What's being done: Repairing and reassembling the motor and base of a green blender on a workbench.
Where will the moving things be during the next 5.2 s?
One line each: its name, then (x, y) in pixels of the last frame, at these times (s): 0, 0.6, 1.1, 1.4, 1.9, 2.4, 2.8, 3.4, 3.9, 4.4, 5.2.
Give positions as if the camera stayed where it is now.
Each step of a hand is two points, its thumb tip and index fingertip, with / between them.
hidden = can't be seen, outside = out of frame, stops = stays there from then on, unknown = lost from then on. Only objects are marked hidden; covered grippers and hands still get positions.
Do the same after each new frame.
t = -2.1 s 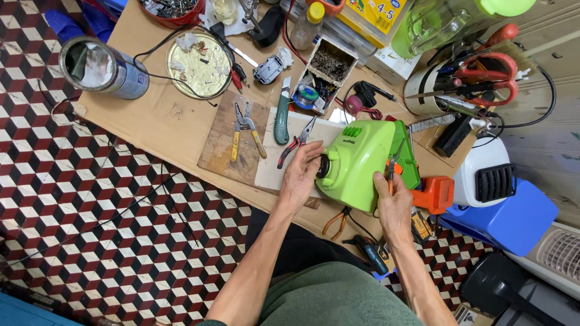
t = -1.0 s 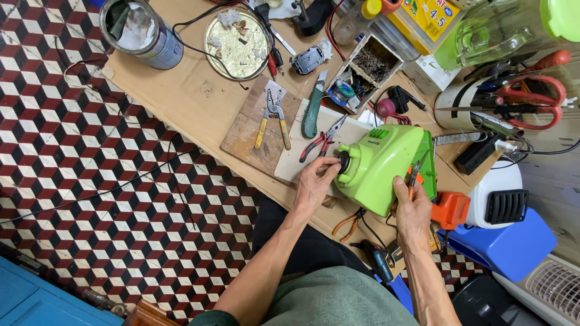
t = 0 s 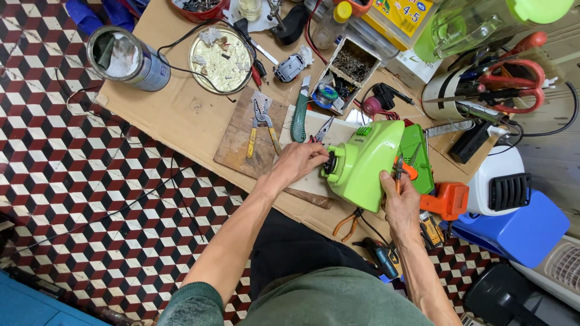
light green blender base: (366, 165) (365, 165) (365, 166) (364, 166) (361, 165) (363, 165) (363, 166) (360, 164) (338, 149) (340, 152) (343, 154)
orange-handled pliers: (399, 172) (396, 172) (391, 171) (387, 174) (385, 173) (385, 173) (386, 174) (392, 178) (380, 197) (380, 212) (380, 212)
left hand: (325, 159)/(325, 154) (322, 159)/(323, 155) (324, 164)/(323, 157) (326, 169)/(324, 158) (327, 170)/(322, 157) (329, 168)/(322, 158) (330, 166)/(322, 157) (322, 163)/(321, 157) (310, 151)/(308, 149) (315, 150)/(316, 150) (310, 156)/(317, 156)
right hand: (385, 174)/(381, 178) (384, 175)/(379, 183) (381, 174)/(377, 174) (376, 177)/(371, 171) (374, 176)/(369, 170) (374, 176)/(371, 167) (374, 177)/(371, 168) (385, 180)/(380, 179) (381, 202)/(391, 197) (379, 191)/(383, 181) (356, 175)/(365, 155)

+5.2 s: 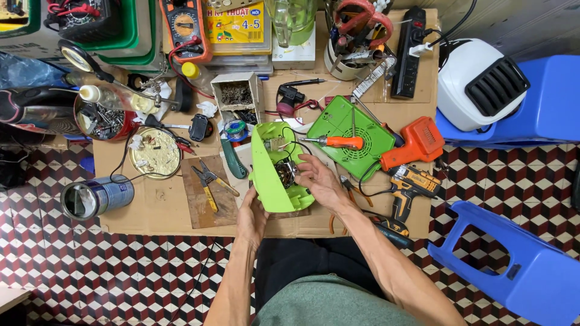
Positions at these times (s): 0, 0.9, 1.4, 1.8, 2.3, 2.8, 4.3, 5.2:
light green blender base: (279, 168) (284, 169) (288, 165) (286, 167) (291, 164) (292, 161) (297, 158) (296, 157)
left hand: (252, 187)/(264, 181) (259, 188)/(269, 179) (263, 189)/(269, 176) (260, 187)/(270, 178) (260, 184)/(271, 178) (269, 189)/(276, 177) (281, 186)/(280, 176) (281, 185)/(281, 176)
right hand: (296, 181)/(299, 157) (305, 179)/(305, 160) (307, 173)/(304, 155) (307, 172)/(304, 156) (310, 169)/(306, 155) (310, 164)/(307, 152) (310, 159)/(310, 151) (313, 159)/(310, 150)

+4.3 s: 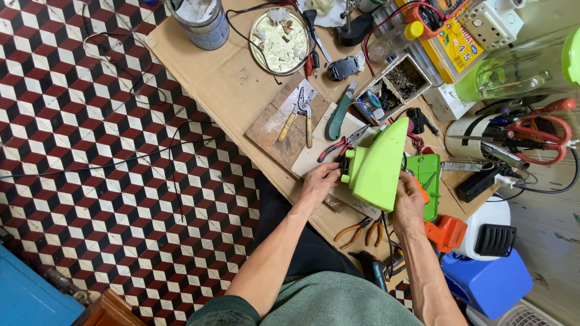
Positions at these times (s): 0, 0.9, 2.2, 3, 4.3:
left hand: (338, 172)/(339, 164) (339, 172)/(339, 164) (341, 160)/(339, 165) (344, 163)/(343, 164) (343, 165)/(337, 162)

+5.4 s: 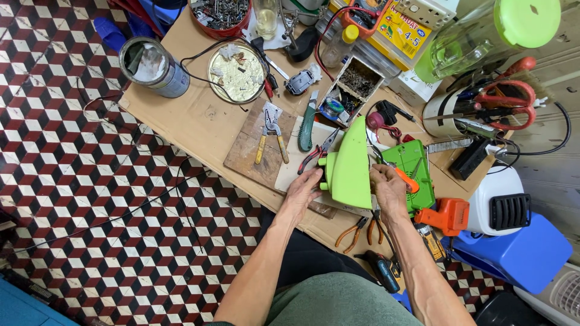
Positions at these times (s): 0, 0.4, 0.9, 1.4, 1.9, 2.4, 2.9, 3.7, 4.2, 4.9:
light green blender base: (348, 165) (369, 170) (402, 190) (410, 192) (421, 198) (422, 199) (415, 199) (408, 199) (406, 198) (396, 191)
left hand: (318, 172)/(322, 170) (341, 177)/(330, 165) (405, 218)/(388, 180) (422, 229)/(421, 194) (441, 244)/(454, 205) (438, 242)/(447, 210) (431, 243)/(447, 207) (417, 242)/(439, 202) (417, 240)/(437, 204) (409, 225)/(402, 197)
right hand: (369, 170)/(372, 166) (379, 180)/(370, 178) (410, 193)/(388, 181) (405, 197)/(389, 185) (425, 196)/(407, 178) (429, 196)/(409, 175) (421, 197)/(401, 182) (409, 195)/(389, 184) (403, 197)/(386, 186) (394, 194)/(378, 183)

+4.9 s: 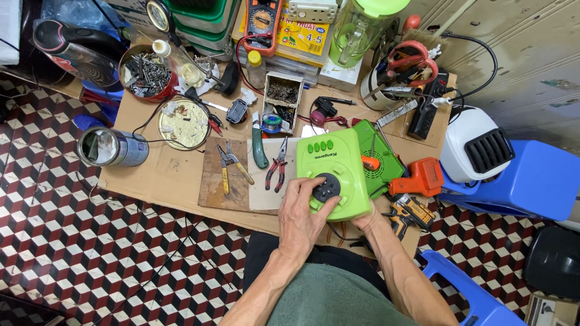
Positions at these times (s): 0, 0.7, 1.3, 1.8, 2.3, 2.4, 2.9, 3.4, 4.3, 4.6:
light green blender base: (333, 174) (313, 175) (316, 174) (314, 172) (312, 172) (312, 172) (313, 171) stops
left hand: (337, 202)/(320, 180) (304, 197)/(290, 184) (316, 203)/(302, 185) (311, 202)/(302, 184) (318, 210)/(301, 178) (318, 210)/(302, 178) (316, 205)/(305, 174) stops
right hand: (345, 176)/(330, 171) (332, 172)/(318, 174) (341, 178)/(337, 177) (332, 191)/(340, 173) (329, 194)/(329, 184) (329, 194)/(329, 180) (329, 195)/(328, 182) (330, 194)/(329, 182) (329, 194)/(329, 182) (353, 180)/(356, 172)

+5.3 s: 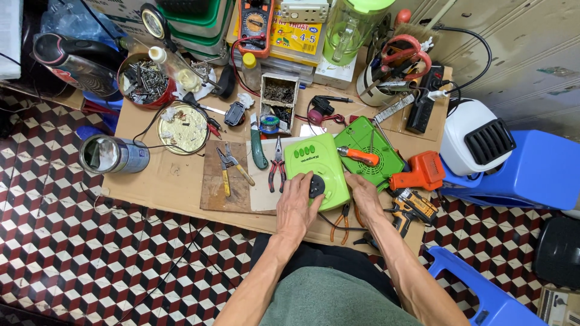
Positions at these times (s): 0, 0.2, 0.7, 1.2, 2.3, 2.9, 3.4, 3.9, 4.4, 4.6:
light green blender base: (316, 170) (310, 173) (293, 184) (290, 185) stops
left hand: (321, 199)/(309, 173) (300, 205)/(286, 180) (256, 195)/(262, 187) (261, 199)/(260, 187) (260, 202)/(261, 191) stops
right hand: (347, 173)/(344, 176) (333, 181)/(338, 179) (325, 194)/(321, 191) (307, 182)/(304, 186) (303, 185)/(298, 175) (302, 189)/(298, 175) (303, 189)/(300, 176) (305, 192)/(302, 175) stops

